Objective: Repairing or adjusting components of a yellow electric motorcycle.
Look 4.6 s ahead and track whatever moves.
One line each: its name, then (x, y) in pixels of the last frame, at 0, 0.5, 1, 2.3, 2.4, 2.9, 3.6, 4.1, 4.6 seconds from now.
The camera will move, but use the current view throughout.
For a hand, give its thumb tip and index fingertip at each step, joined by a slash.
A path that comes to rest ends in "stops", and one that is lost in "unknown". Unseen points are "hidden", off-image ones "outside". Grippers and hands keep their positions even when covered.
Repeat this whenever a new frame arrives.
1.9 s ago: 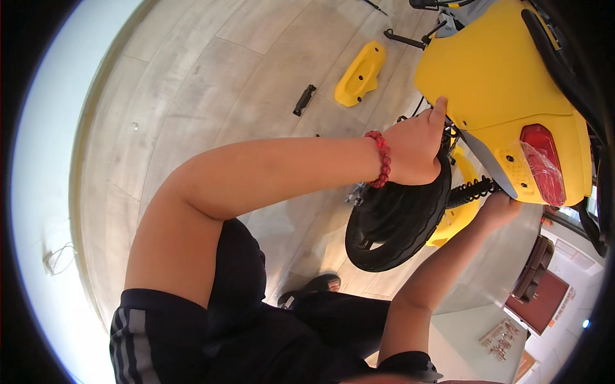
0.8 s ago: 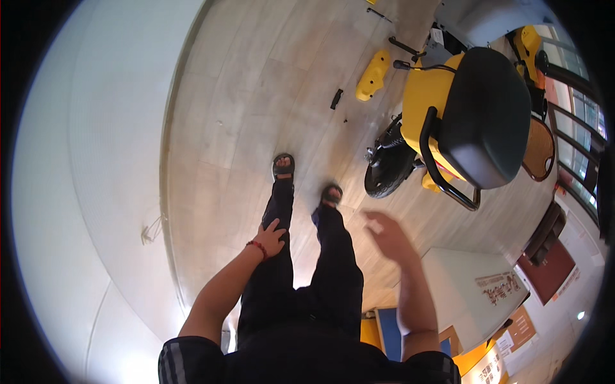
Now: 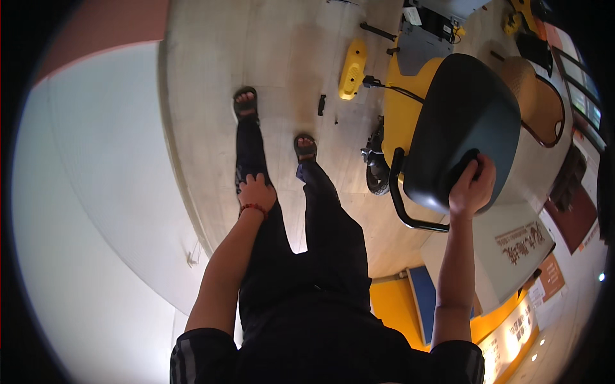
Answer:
left hand: (268, 186)/(260, 179) (227, 152)/(224, 152) (221, 154)/(217, 153) (228, 42)/(226, 41) (224, 47)/(222, 43) (202, 29)/(206, 22) unknown
right hand: (476, 160)/(481, 155) (474, 181)/(481, 178) (467, 180)/(479, 176) (455, 191)/(461, 185) (456, 190)/(462, 183) (454, 174)/(462, 166) (450, 165)/(459, 156) (449, 161)/(458, 153) (450, 159)/(458, 153)

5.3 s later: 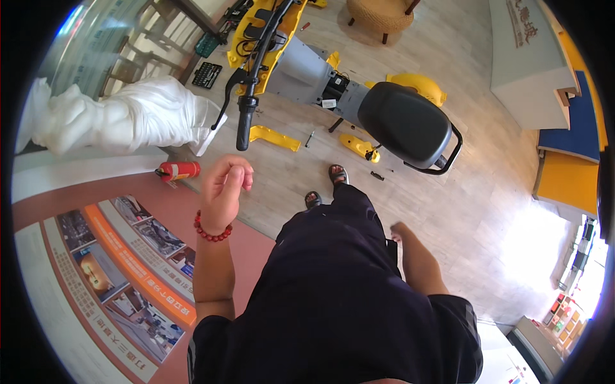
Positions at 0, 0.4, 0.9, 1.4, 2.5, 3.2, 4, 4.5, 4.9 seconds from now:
left hand: (244, 168)/(252, 177) (298, 206)/(295, 202) (319, 220)/(315, 212) (418, 203)/(413, 195) (438, 164)/(433, 162) (488, 172)/(484, 175) (480, 84)/(476, 85) (489, 112)/(488, 114) (470, 84)/(471, 86)
right hand: (390, 230)/(389, 233) (385, 241)/(383, 244) (395, 256)/(393, 256) (426, 286)/(423, 284) (484, 251)/(480, 251) (533, 175)/(531, 177) (523, 115)/(522, 118) (491, 43)/(489, 45) (460, 16)/(457, 18)

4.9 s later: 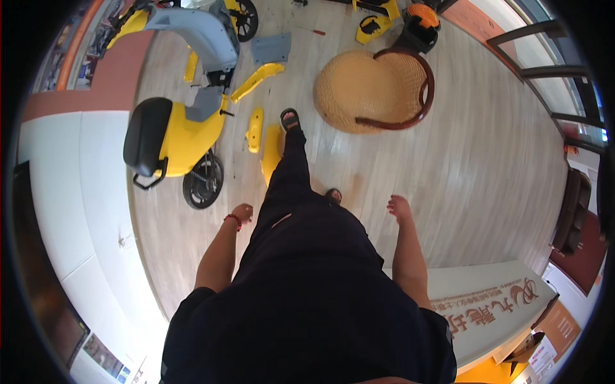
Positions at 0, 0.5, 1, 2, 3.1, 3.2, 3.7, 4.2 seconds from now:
long screwdriver with red handle: (311, 31) (311, 31) (311, 31) (310, 30) (335, 15) (334, 14) (326, 29) (256, 50)
left hand: (251, 211)/(252, 214) (213, 113)/(217, 113) (224, 160)/(222, 162) (268, 69)/(269, 72) (266, 64)/(269, 71) (262, 71)/(267, 78) (289, 177)/(293, 176) (325, 171)/(328, 169)
right hand: (391, 200)/(388, 196) (356, 144)/(355, 147) (360, 88)/(360, 93) (320, 38)/(323, 36) (343, 26)/(347, 28) (344, 25)/(348, 26) (338, 37)/(342, 37) (263, 50)/(272, 47)

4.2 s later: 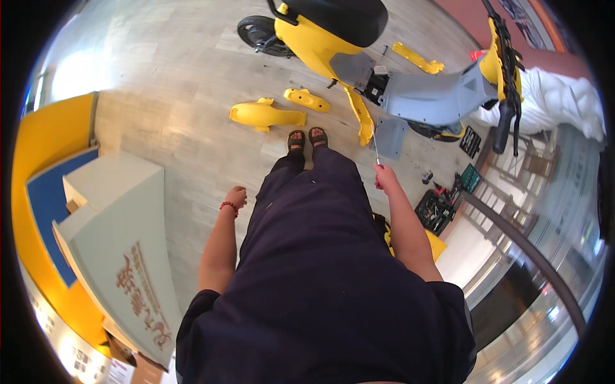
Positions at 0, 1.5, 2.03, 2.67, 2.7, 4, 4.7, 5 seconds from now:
long screwdriver with red handle: (378, 158) (242, 107) (198, 56) (177, 65) (176, 63) outside outside outside
right hand: (375, 163)/(376, 171) (242, 114)/(248, 118) (199, 67)/(202, 74) (171, 83)/(169, 88) (172, 80)/(169, 85) outside outside outside

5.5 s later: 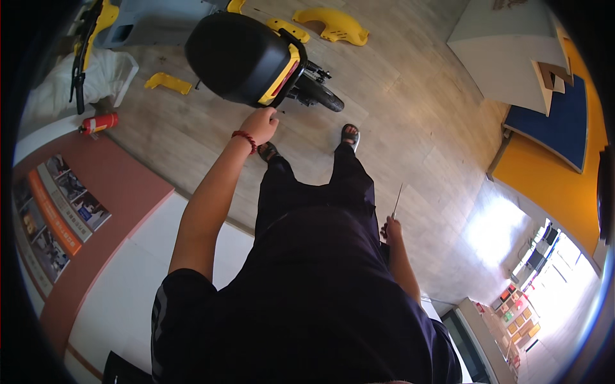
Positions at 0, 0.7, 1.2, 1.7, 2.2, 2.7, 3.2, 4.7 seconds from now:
long screwdriver with red handle: (395, 209) (400, 94) (343, 54) (333, 44) (333, 42) (320, 50) (312, 96) (275, 142)
left hand: (275, 118)/(273, 111) (280, 102)/(270, 97) (296, 106)/(291, 101) (277, 90)/(277, 83) (274, 92)/(274, 87) (304, 82)/(302, 77) (316, 85)/(317, 85) (273, 124)/(268, 123)
right hand: (388, 217)/(386, 222) (401, 107)/(402, 110) (342, 69)/(341, 68) (332, 57)/(331, 55) (332, 54)/(331, 53) (321, 63)/(321, 62) (317, 81)/(309, 74) (295, 51)/(286, 38)

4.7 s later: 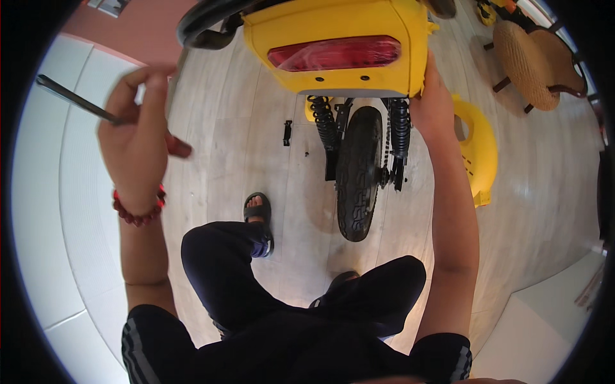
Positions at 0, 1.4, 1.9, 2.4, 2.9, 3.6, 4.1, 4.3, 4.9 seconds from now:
long screwdriver with red handle: (111, 118) (401, 128) (378, 140) (367, 125) (364, 92) (373, 87) (365, 94) (361, 99) (325, 104)
left hand: (164, 83)/(172, 73) (268, 53)/(259, 41) (272, 61)/(256, 37) (275, 61)/(260, 31) (272, 59)/(252, 18) (272, 60)/(261, 27) (262, 35)/(267, 25) stops
right hand: (415, 87)/(428, 50) (395, 192)/(408, 159) (379, 198)/(390, 163) (371, 185)/(376, 156) (369, 145)/(381, 122) (374, 164)/(395, 126) (374, 172)/(384, 128) (370, 173)/(379, 132) (340, 173)/(345, 142)

